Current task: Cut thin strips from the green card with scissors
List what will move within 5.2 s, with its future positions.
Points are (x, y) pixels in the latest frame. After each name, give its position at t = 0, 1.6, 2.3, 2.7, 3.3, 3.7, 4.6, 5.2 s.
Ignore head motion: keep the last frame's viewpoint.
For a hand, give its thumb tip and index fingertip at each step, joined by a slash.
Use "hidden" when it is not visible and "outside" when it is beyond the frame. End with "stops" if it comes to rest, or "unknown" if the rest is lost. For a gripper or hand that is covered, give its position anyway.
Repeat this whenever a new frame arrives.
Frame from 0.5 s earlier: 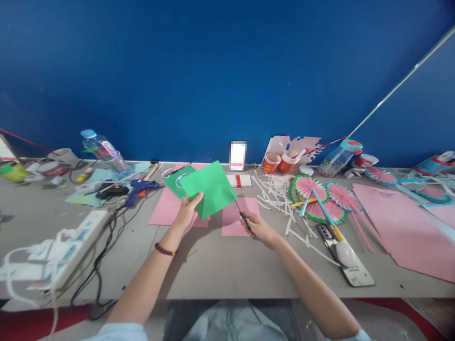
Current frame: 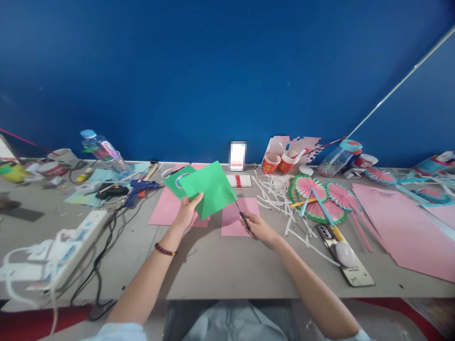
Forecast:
green card sheet: (209, 189) (210, 191) (212, 192) (213, 192) (213, 194) (215, 195) (218, 200) (219, 200)
left hand: (203, 195)/(204, 190) (206, 196)/(207, 192) (207, 196)/(208, 192) (207, 197)/(208, 192) (208, 197)/(209, 192) (209, 198)/(210, 192) (213, 202)/(216, 197) (215, 203)/(217, 197)

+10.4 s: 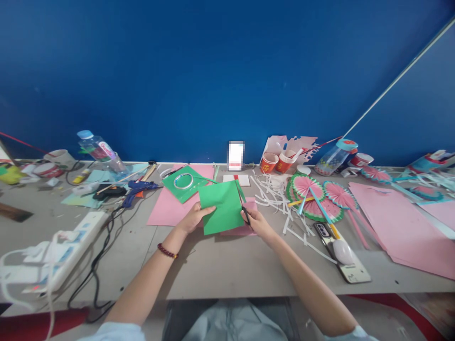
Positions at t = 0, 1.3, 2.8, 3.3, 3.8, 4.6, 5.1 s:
green card sheet: (222, 207) (177, 185) (179, 191) stops
black-handled scissors: (243, 208) (243, 209) (254, 203) (255, 202) (257, 199) (271, 201) (271, 201)
thin green card strip: (242, 193) (237, 196) (232, 208) (231, 208) (230, 208) (231, 213) (229, 214)
small pink paper square: (240, 229) (240, 229) (240, 229) (240, 229) (240, 229) (237, 215) (235, 215)
left hand: (215, 208)/(219, 201) (173, 191)/(167, 185) (225, 220)/(230, 217) (228, 228)/(230, 216) (228, 228)/(229, 216) (222, 220)/(230, 214) (206, 197)/(209, 194)
right hand: (239, 210)/(245, 219) (238, 212)/(244, 220) (256, 209)/(259, 208) (261, 206)/(257, 205) (264, 208)/(259, 197) (252, 208)/(251, 200) (245, 211)/(244, 219)

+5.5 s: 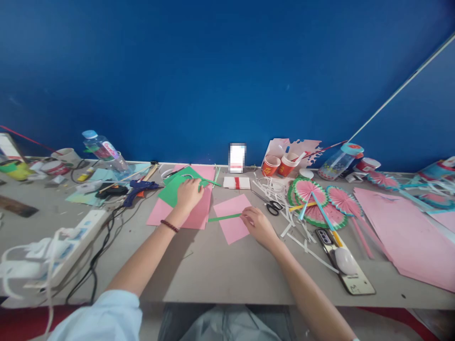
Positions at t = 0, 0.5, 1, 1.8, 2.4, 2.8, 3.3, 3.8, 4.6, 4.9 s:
white tape roll: (187, 178) (190, 175) (199, 159) (230, 209) (233, 209) (244, 212) (245, 214) (247, 212) stops
left hand: (200, 187)/(201, 184) (191, 180)/(194, 175) (198, 160)/(193, 152) (222, 209)/(224, 203) (219, 210)/(221, 209) (222, 213)/(223, 214) (218, 207)/(217, 207) (215, 207)/(216, 206) (218, 208)/(218, 208) (221, 211)/(222, 210)
right hand: (243, 216)/(240, 219) (244, 221)/(236, 218) (242, 220)/(236, 212) (235, 223)/(231, 223) (235, 224)/(232, 224) (242, 215)/(242, 208) (244, 220)/(238, 213) (245, 214)/(243, 210) (247, 217)/(244, 208) (247, 218)/(246, 214)

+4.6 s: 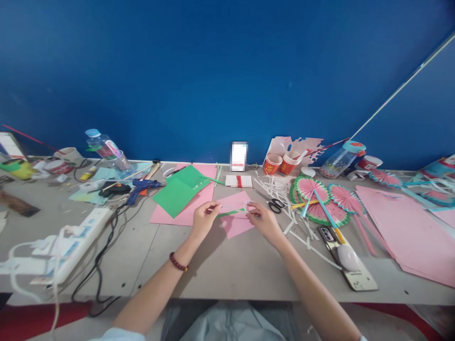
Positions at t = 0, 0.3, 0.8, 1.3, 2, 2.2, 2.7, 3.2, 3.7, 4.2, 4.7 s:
white tape roll: (252, 209) (253, 210) (260, 220) (270, 223) (270, 223) (270, 223) (270, 223) (270, 223) (270, 223) hidden hidden
piece of white tape: hidden hidden (241, 223) (242, 226) (240, 221) (240, 223) (233, 228) stops
left hand: (221, 206)/(221, 206) (224, 209)/(224, 208) (230, 215)/(230, 215) (237, 222)/(237, 222) (225, 219)/(230, 216) (227, 223)/(233, 216) (227, 220)/(234, 207) (231, 250)/(229, 252) (240, 257)/(239, 242) stops
right hand: (249, 215)/(247, 206) (250, 216)/(249, 212) (255, 226)/(255, 227) (244, 229)/(244, 224) (246, 223)/(245, 226) (245, 224)/(246, 228) (239, 226)/(239, 229) stops

